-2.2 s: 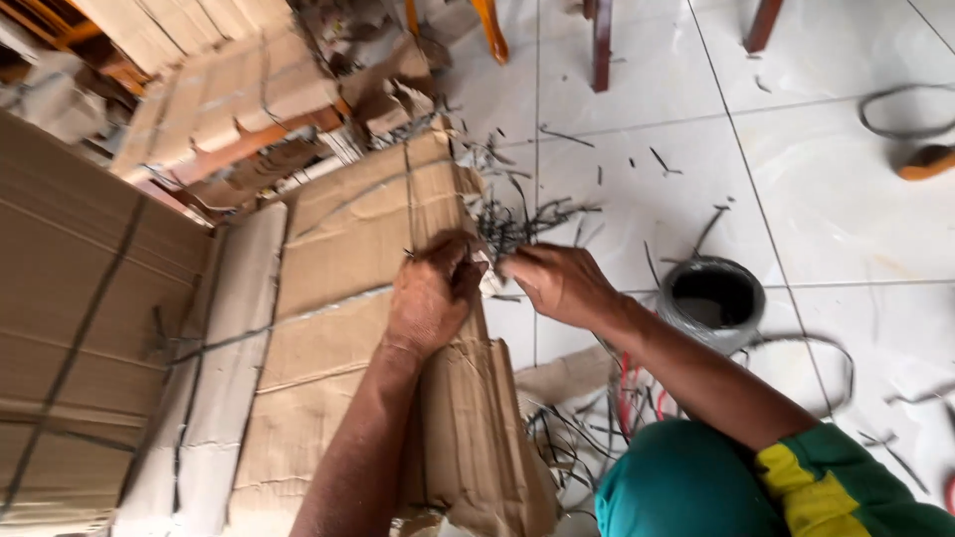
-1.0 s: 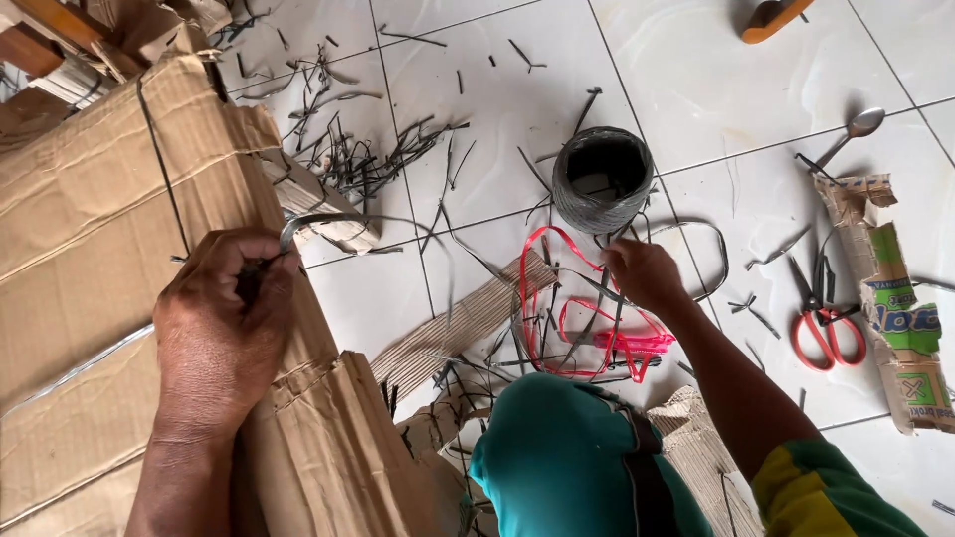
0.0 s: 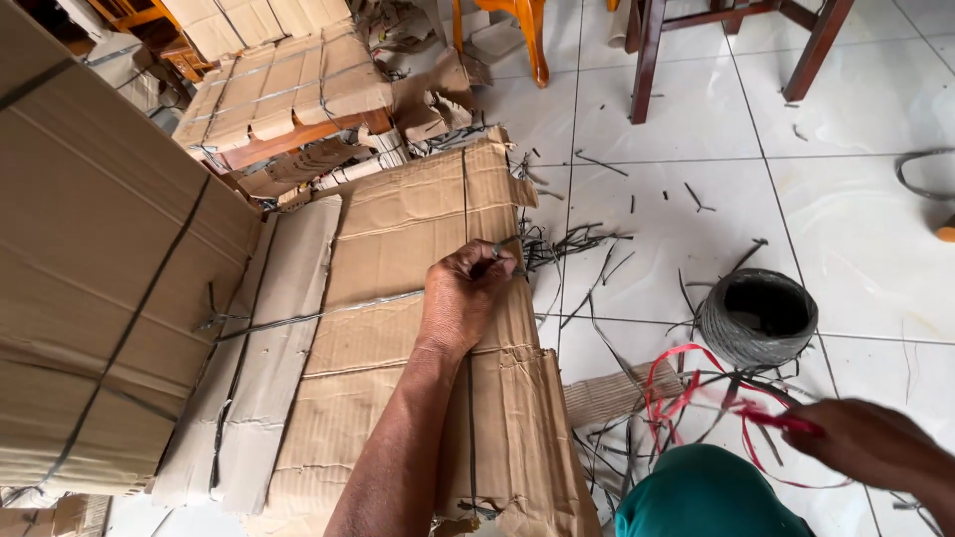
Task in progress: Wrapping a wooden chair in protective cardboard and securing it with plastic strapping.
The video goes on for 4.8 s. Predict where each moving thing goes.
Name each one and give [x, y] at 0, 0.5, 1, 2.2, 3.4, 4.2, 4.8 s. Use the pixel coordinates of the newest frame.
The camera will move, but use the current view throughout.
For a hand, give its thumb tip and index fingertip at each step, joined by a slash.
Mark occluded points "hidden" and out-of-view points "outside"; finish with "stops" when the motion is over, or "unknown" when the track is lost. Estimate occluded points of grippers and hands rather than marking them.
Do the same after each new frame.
pink utility knife: [776, 422] [699, 321] [618, 302] [657, 275] [544, 231] hidden hidden
red plastic strap: [694, 391] [615, 392] [590, 382] [609, 516] stops
grey plastic strap: [515, 248] [517, 243] [521, 244] [524, 247] [541, 249] [463, 257] [526, 388]
left hand: [512, 271]/[514, 265] [505, 267]/[506, 258] [505, 265]/[508, 257] [504, 267]/[505, 257] [525, 265]/[529, 259] [447, 296]/[449, 329] [526, 427]/[523, 443]
right hand: [794, 436]/[793, 439] [708, 331]/[718, 323] [640, 324]/[635, 292] [701, 301]/[700, 282] [567, 261]/[573, 242] unknown

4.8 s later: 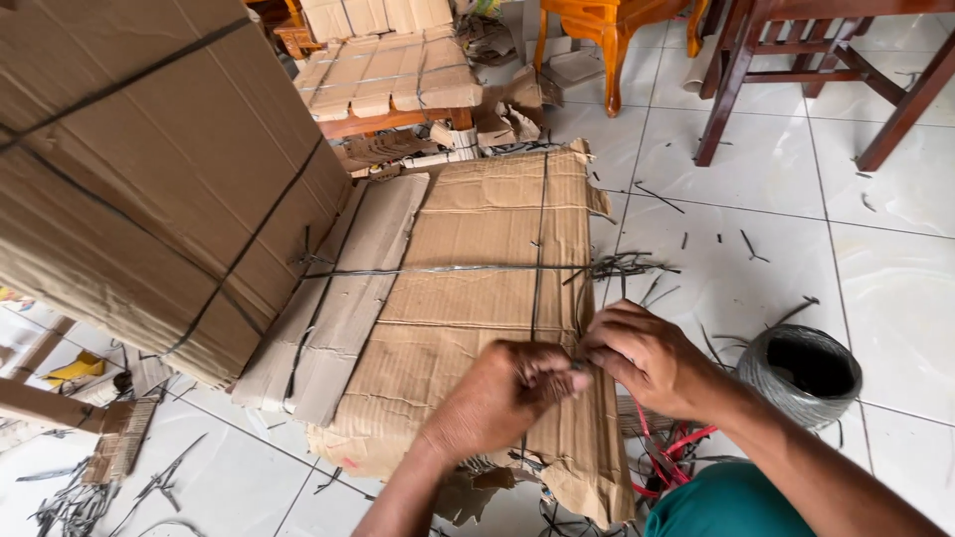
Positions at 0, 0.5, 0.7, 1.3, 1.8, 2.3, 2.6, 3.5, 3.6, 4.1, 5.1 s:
grey plastic strap: [582, 358] [620, 368] hidden hidden hidden hidden hidden [596, 327] [599, 325] [602, 330] [646, 259]
left hand: [583, 385]/[576, 398] [633, 449]/[612, 404] [635, 440]/[623, 407] [638, 493]/[612, 473] unknown
right hand: [594, 358]/[593, 358] [637, 370]/[636, 389] [625, 388]/[615, 415] [590, 385]/[599, 426] [587, 387]/[572, 380] [585, 383]/[579, 365] [592, 359]/[588, 370] [604, 357]/[621, 365] [605, 355]/[624, 365] [603, 355]/[620, 368] [649, 304]/[643, 305]

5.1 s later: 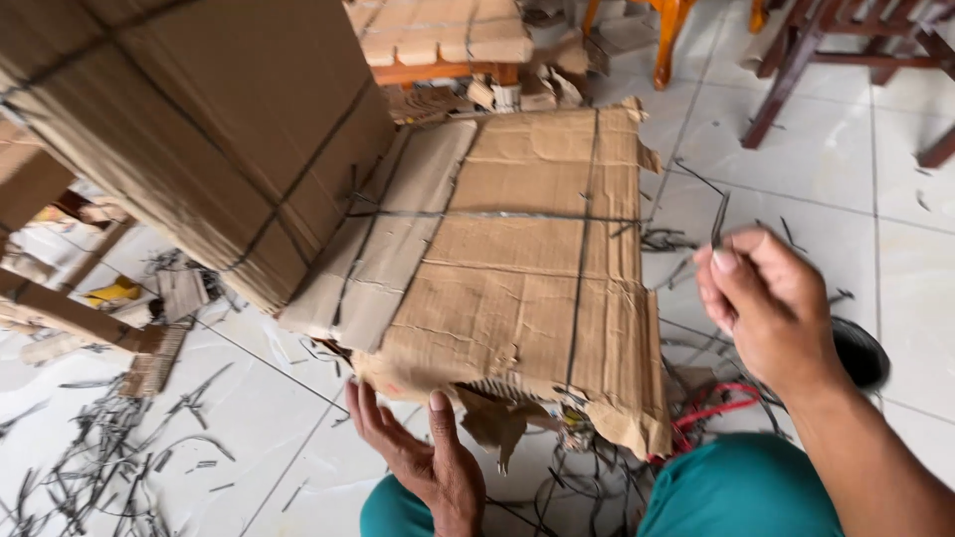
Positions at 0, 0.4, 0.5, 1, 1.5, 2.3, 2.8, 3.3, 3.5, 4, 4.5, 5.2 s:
grey plastic strap: [719, 221] [655, 293] [640, 281] [613, 324] [568, 309] [607, 297] [582, 286] [528, 273] [510, 283] [495, 277] [509, 285] [571, 363]
grey plastic strap: hidden hidden hidden hidden hidden hidden hidden hidden hidden [529, 516] [541, 498] [536, 299]
left hand: [442, 399]/[380, 381] [590, 335]/[604, 347] [533, 324]/[544, 340] [512, 340]/[509, 344] [435, 353]/[450, 380] [443, 312]/[442, 282] [393, 303]/[397, 304] [295, 328]/[303, 328] [274, 362]/[299, 363] [514, 476]/[509, 460] [534, 501]/[528, 503] [488, 353]/[491, 357]
right hand: [717, 266]/[709, 267] [735, 174]/[720, 182] [769, 154]/[754, 164] [690, 231]/[680, 239] [688, 254]/[681, 264] [743, 229]/[738, 240] [735, 222]/[733, 228] [711, 227]/[711, 236] [689, 233]/[689, 239] [658, 253]/[660, 257] [655, 262]/[656, 264] [617, 297]/[601, 309]

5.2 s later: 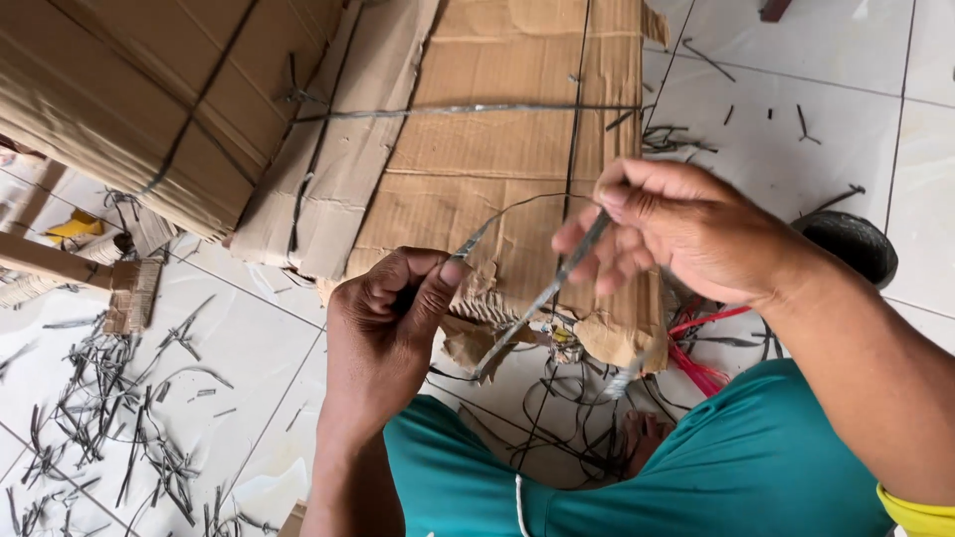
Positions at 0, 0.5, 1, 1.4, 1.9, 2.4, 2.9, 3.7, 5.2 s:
grey plastic strap: [560, 280] [536, 215] [538, 199] [542, 229] [581, 196] [580, 169] [566, 186] [590, 137] [554, 188]
grey plastic strap: [515, 206] [486, 207] [481, 187] [537, 221] [558, 178] [537, 176] [546, 190] [541, 157] [540, 186]
left hand: [459, 275]/[464, 279] [331, 263]/[343, 272] [206, 279]/[218, 290] [511, 183]/[492, 140] [520, 213]/[525, 229] [501, 206]/[501, 205] [544, 200]/[553, 207] [539, 179]/[540, 184] [547, 193]/[542, 196]
right hand: [614, 196]/[594, 213] [682, 92]/[686, 110] [770, 35]/[775, 56] [582, 161]/[574, 173] [598, 146]/[599, 159] [587, 153]/[591, 167] [569, 172]/[570, 187] [601, 135]/[593, 153] [553, 196]/[561, 199]

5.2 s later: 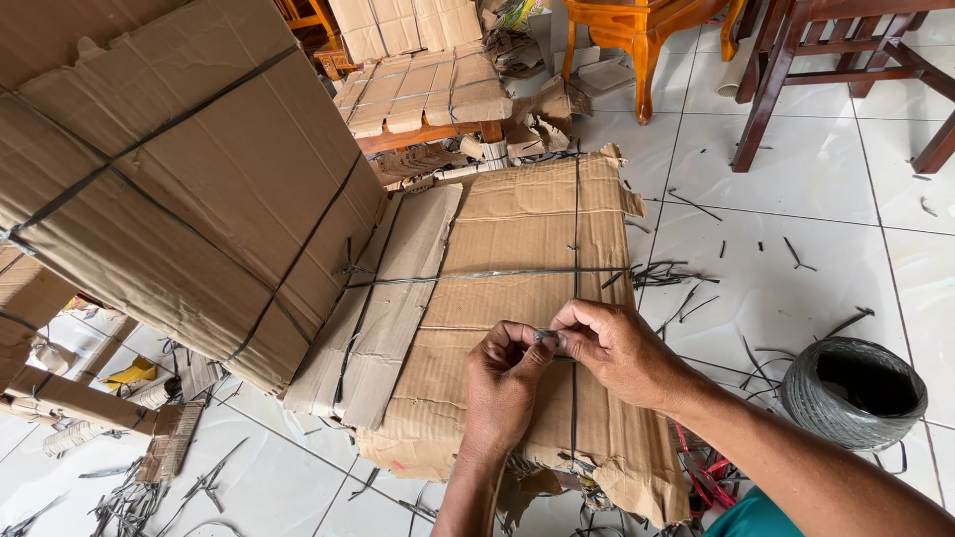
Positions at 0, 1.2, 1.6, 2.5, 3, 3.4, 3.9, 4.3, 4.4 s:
grey plastic strap: [555, 340] [549, 333] [555, 338] [558, 353] [572, 384] [575, 386] [578, 386] [573, 370] [575, 376]
left hand: [550, 344]/[546, 347] [547, 346]/[543, 347] [545, 346]/[548, 348] [549, 350]/[548, 346] [552, 347]/[556, 348] [552, 349]/[559, 341] [551, 346]/[559, 340] [552, 350]/[562, 353] [554, 350]/[566, 344]
right hand: [555, 346]/[561, 349] [558, 341]/[552, 335] [562, 341]/[557, 334] [557, 333]/[561, 333] [560, 328]/[565, 329] [563, 325]/[569, 325] stops

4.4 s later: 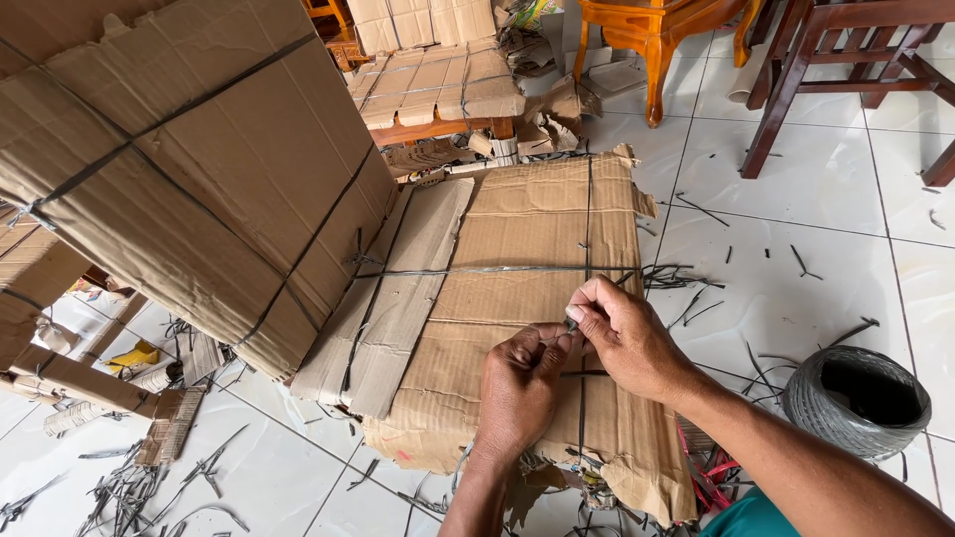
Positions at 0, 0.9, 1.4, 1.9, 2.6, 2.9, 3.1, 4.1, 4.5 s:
grey plastic strap: [585, 373] [586, 366] [587, 369] [585, 369] [591, 370] [592, 371] [593, 369] [596, 373] [552, 337]
grey plastic strap: [570, 324] [569, 320] [572, 323] [566, 318] [571, 328] [571, 324] [571, 323] [573, 321] [501, 279]
left hand: [565, 346]/[576, 340] [563, 343]/[571, 330] [564, 343]/[574, 333] [558, 344]/[566, 336] [562, 350]/[573, 339] [561, 350]/[575, 340] [563, 345]/[575, 347] [572, 344]/[582, 339] [507, 311]/[525, 303]
right hand: [576, 316]/[577, 317] [574, 312]/[573, 314] [575, 309]/[574, 311] [582, 299]/[568, 299] [572, 317]/[577, 325] [572, 303]/[574, 311] [572, 297]/[570, 311] [565, 288]/[565, 326] [571, 341]/[541, 301]

